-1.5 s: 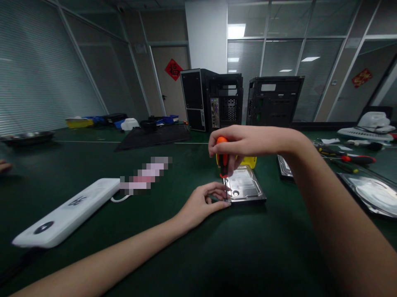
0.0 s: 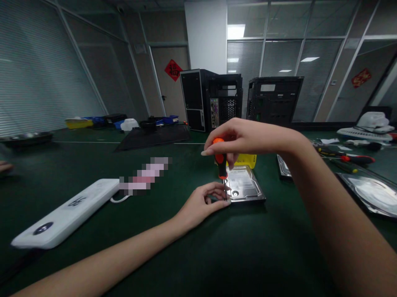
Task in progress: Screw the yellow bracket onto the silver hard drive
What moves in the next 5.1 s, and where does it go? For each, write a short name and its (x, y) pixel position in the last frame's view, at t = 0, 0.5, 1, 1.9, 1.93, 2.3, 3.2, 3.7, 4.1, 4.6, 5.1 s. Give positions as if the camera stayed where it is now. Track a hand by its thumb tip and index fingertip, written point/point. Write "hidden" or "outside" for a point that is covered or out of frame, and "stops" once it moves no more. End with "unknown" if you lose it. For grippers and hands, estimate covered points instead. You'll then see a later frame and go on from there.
right hand: (211, 157)/(209, 162) (211, 158)/(215, 161) (205, 152)/(212, 159) (210, 157)/(212, 160) (211, 157)/(212, 160) (214, 153)/(209, 155) (213, 153)/(215, 158) (215, 165)/(217, 165) (213, 163)/(217, 164) (217, 163)/(214, 162) (217, 163)/(217, 159)

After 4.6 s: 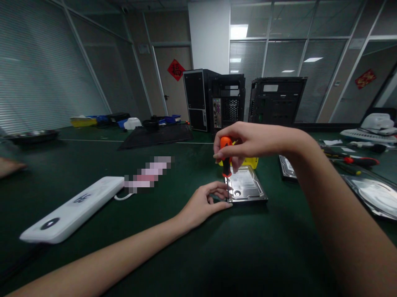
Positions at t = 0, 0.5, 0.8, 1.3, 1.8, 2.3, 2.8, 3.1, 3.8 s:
right hand: (222, 162)/(218, 161) (221, 162)/(220, 158) (220, 161)/(224, 158) (218, 158)/(219, 157) (214, 157)/(218, 155) (217, 155)/(216, 154) (217, 151)/(213, 156) (213, 156)/(214, 156) (218, 153)/(213, 159)

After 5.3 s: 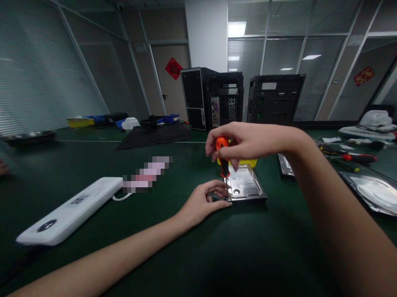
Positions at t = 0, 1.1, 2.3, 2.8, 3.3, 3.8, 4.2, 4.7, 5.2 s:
left hand: (232, 204)/(231, 189) (230, 204)/(228, 185) (232, 203)/(226, 200) (232, 203)/(226, 199) (232, 203)/(227, 199) (232, 203)/(226, 199) (231, 202)/(227, 198) (231, 201)/(228, 197) (234, 199)/(229, 196)
right hand: (222, 158)/(210, 158) (211, 156)/(213, 163) (215, 154)/(220, 163) (212, 161)/(218, 166) (204, 158)/(212, 164) (208, 154)/(217, 158) (213, 154)/(221, 159) (211, 154)/(221, 159) (209, 156)/(219, 160)

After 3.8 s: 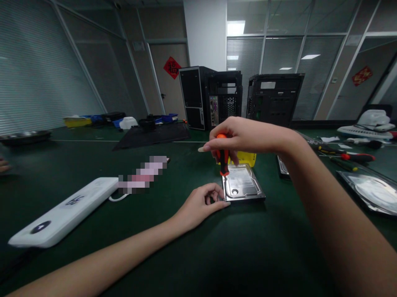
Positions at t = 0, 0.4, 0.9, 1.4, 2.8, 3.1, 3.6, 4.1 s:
right hand: (205, 154)/(214, 159) (209, 154)/(219, 159) (208, 154)/(219, 159) (205, 156)/(216, 161) (210, 153)/(207, 151) (210, 152)/(207, 153) (209, 155)/(205, 154) (214, 153)/(204, 150)

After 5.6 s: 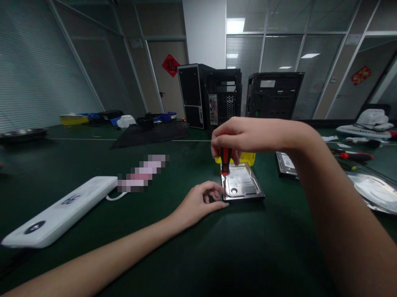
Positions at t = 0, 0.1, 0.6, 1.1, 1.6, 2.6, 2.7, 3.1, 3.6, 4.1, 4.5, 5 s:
right hand: (219, 150)/(216, 159) (216, 152)/(216, 162) (206, 154)/(214, 163) (210, 150)/(213, 157) (217, 159)/(215, 163) (214, 158)/(215, 156) (216, 158)/(216, 155) (217, 160)/(215, 156) (219, 162)/(215, 158) (211, 166)/(214, 160) (210, 144)/(212, 155) (208, 150)/(213, 158)

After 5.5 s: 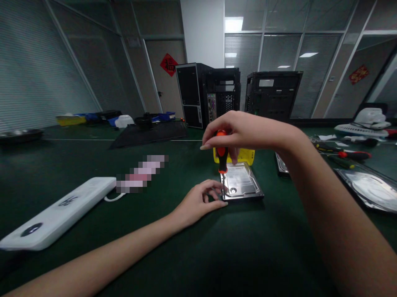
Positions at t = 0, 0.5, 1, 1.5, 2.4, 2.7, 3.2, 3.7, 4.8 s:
right hand: (209, 153)/(207, 154) (221, 160)/(210, 158) (212, 160)/(220, 157) (216, 159)/(212, 157) (216, 158)/(213, 156) (221, 162)/(205, 153) (213, 164)/(213, 158) (211, 150)/(206, 157) (203, 155)/(211, 160)

